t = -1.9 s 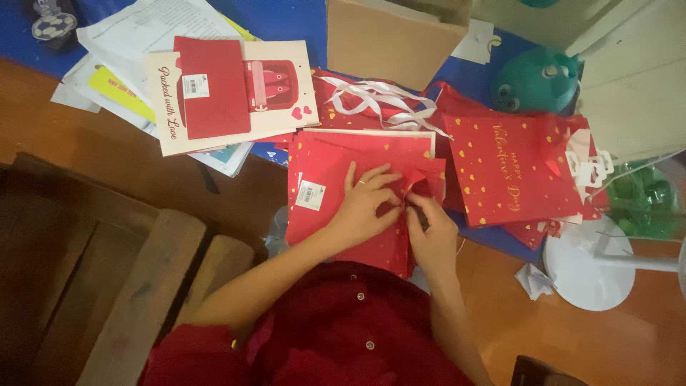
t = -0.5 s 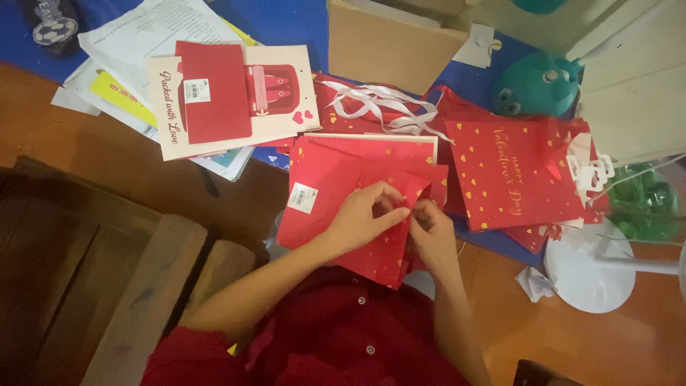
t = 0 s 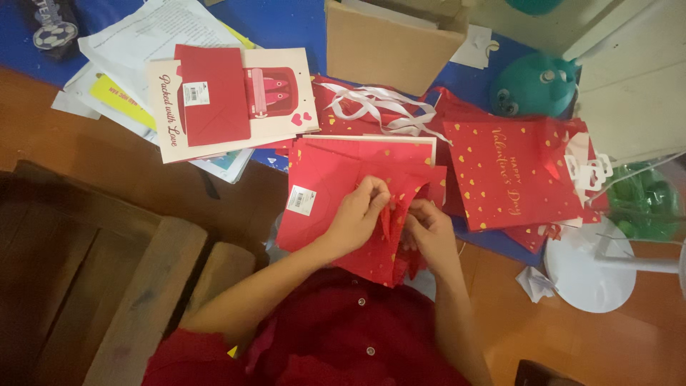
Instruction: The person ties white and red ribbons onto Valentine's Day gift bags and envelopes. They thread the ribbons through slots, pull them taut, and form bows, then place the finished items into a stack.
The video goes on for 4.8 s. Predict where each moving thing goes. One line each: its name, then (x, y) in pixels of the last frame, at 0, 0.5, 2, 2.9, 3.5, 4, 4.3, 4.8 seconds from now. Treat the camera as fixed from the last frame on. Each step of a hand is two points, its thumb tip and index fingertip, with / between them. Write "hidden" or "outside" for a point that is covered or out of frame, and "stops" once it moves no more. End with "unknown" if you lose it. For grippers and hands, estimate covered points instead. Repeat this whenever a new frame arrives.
red ribbon: (386, 218) (387, 222) (382, 224) (380, 212) (383, 209) (382, 205) (377, 204) (376, 205)
left hand: (387, 194)/(384, 194) (394, 201)/(390, 198) (390, 194)/(384, 190) (395, 210)/(393, 202) stops

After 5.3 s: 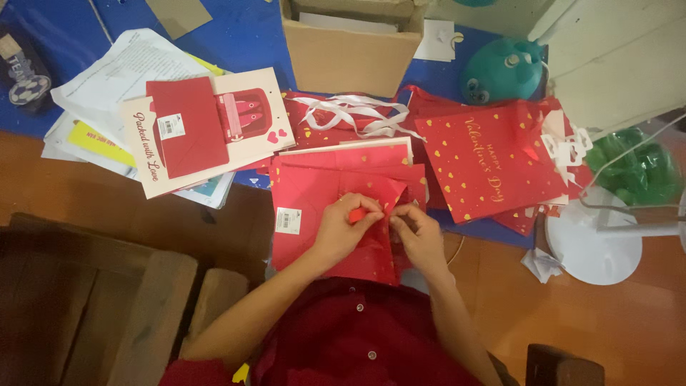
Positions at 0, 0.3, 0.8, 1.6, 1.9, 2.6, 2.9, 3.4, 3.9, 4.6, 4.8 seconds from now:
red Valentine's Day gift bag: (337, 223) (339, 225) (345, 216) (336, 212) (336, 213) (335, 215) (334, 214) stops
red ribbon: (360, 218) (352, 212) (311, 212) (314, 215) (313, 216) (314, 225) (314, 227) (302, 237) (336, 254) (344, 259) (371, 255)
left hand: (378, 215)/(375, 211) (368, 202)/(367, 202) (392, 242)/(394, 223) (381, 242)/(370, 227) (383, 238)/(371, 228) (379, 232)/(369, 228) stops
right hand: (394, 218)/(392, 217) (403, 210)/(396, 207) (405, 209)/(409, 186) (386, 243)/(388, 228) (386, 239)/(388, 231) (384, 242)/(389, 233) (393, 233)/(398, 227) (381, 242)/(386, 235) (378, 242)/(384, 231) (384, 235)/(387, 230) (388, 234)/(394, 224)

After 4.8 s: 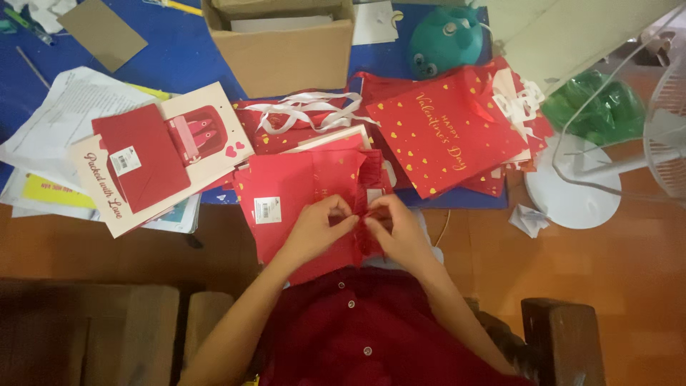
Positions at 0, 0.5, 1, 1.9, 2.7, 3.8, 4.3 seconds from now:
red Valentine's Day gift bag: (309, 210) (309, 211) (311, 211) (323, 205) (329, 197) (337, 192) (336, 191)
red ribbon: (357, 244) (361, 241) (369, 242) (376, 244) (393, 262) (397, 254) (395, 254)
left hand: (355, 219)/(346, 218) (353, 217)/(343, 218) (354, 214)/(345, 214) (362, 212)/(354, 208) (369, 207)/(360, 204) (376, 216)/(375, 209) (374, 215)/(372, 208)
right hand: (369, 221)/(373, 210) (367, 222)/(372, 211) (369, 219)/(373, 209) (375, 217)/(377, 209) (376, 218)/(378, 207) (393, 209)/(392, 201) (386, 213)/(385, 203)

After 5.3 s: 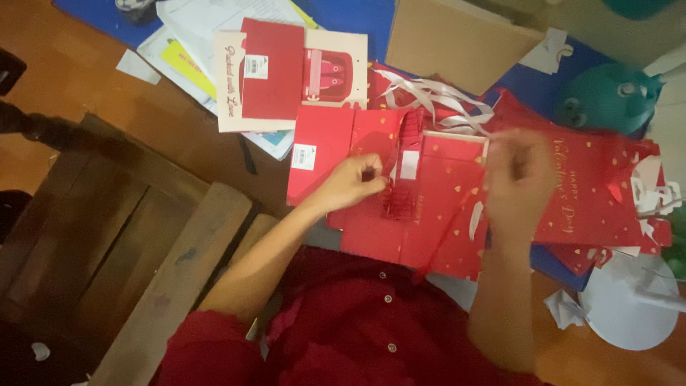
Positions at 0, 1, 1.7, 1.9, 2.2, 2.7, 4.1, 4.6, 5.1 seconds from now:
red Valentine's Day gift bag: (347, 161) (378, 183) (407, 131) (389, 152) (373, 152) (377, 153) stops
red ribbon: (450, 231) (430, 114) stops
red ribbon: hidden hidden (436, 187) (432, 177) (411, 192) (408, 198) (405, 194) (398, 186) (395, 181)
left hand: (386, 181)/(376, 180) (369, 218)/(359, 203) (399, 211)/(379, 209) (409, 177)/(409, 169) (404, 183)/(404, 174) (403, 193)/(398, 191) (411, 193)/(417, 178) (396, 172)/(398, 165) (394, 174)/(395, 177)
right hand: (496, 143)/(498, 146) (407, 192)/(413, 180) (435, 192)/(444, 196) (429, 188)/(432, 184) (428, 191)/(433, 169) (427, 193)/(435, 173) (414, 199)/(411, 184) (423, 188)/(423, 182) (422, 188)/(419, 195)

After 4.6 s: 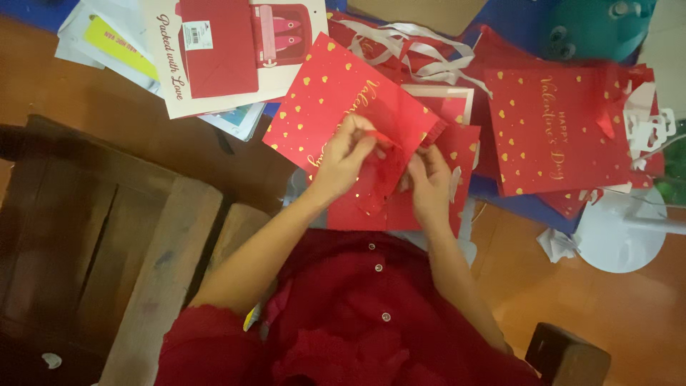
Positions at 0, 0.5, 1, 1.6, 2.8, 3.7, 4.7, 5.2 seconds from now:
red Valentine's Day gift bag: (353, 121) (353, 122) (352, 124) (358, 131) (348, 143) stops
red ribbon: (381, 150) (377, 145) (375, 134) (380, 154) (378, 158) (379, 161) (370, 145) (320, 146)
left hand: (377, 135)/(378, 127) (375, 138)/(376, 140) (378, 129)/(369, 119) (387, 143)/(384, 141) (384, 157)/(384, 143) (393, 164)/(397, 153) (384, 139)/(381, 137) (395, 174)/(393, 156)
right hand: (408, 148)/(406, 141) (406, 148)/(404, 156) (415, 150)/(411, 139) (415, 162)/(415, 160) (407, 156)/(402, 155) (410, 160)/(406, 157) (413, 154)/(411, 156) (410, 147)/(410, 146)

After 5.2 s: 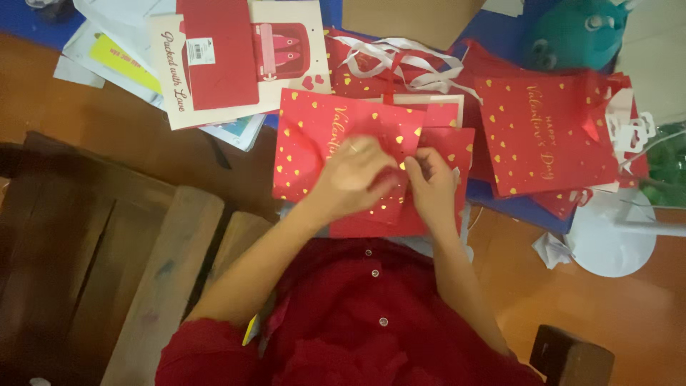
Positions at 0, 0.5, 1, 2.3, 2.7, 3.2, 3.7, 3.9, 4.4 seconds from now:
red Valentine's Day gift bag: (345, 153) (344, 155) (345, 156) (341, 157) (342, 157) (339, 152) (374, 157) (379, 154) (372, 157)
red ribbon: (318, 155) (306, 186) (303, 187) (306, 193) (304, 192) (358, 204) (372, 221) (378, 216) (381, 214)
left hand: (392, 180)/(390, 163) (389, 188)/(383, 179) (386, 190)/(379, 182) (385, 187)/(373, 184) (386, 186)/(373, 182) (394, 167)/(382, 166) (433, 175)/(419, 174) (432, 174)/(421, 173) (421, 180)/(408, 181)
right hand: (405, 155)/(405, 154) (408, 186)/(402, 169) (402, 191)/(397, 179) (393, 196)/(394, 185) (396, 189)/(400, 178) (410, 183)/(412, 166) (444, 180)/(450, 171) (438, 184)/(442, 178) (428, 195)/(437, 177)

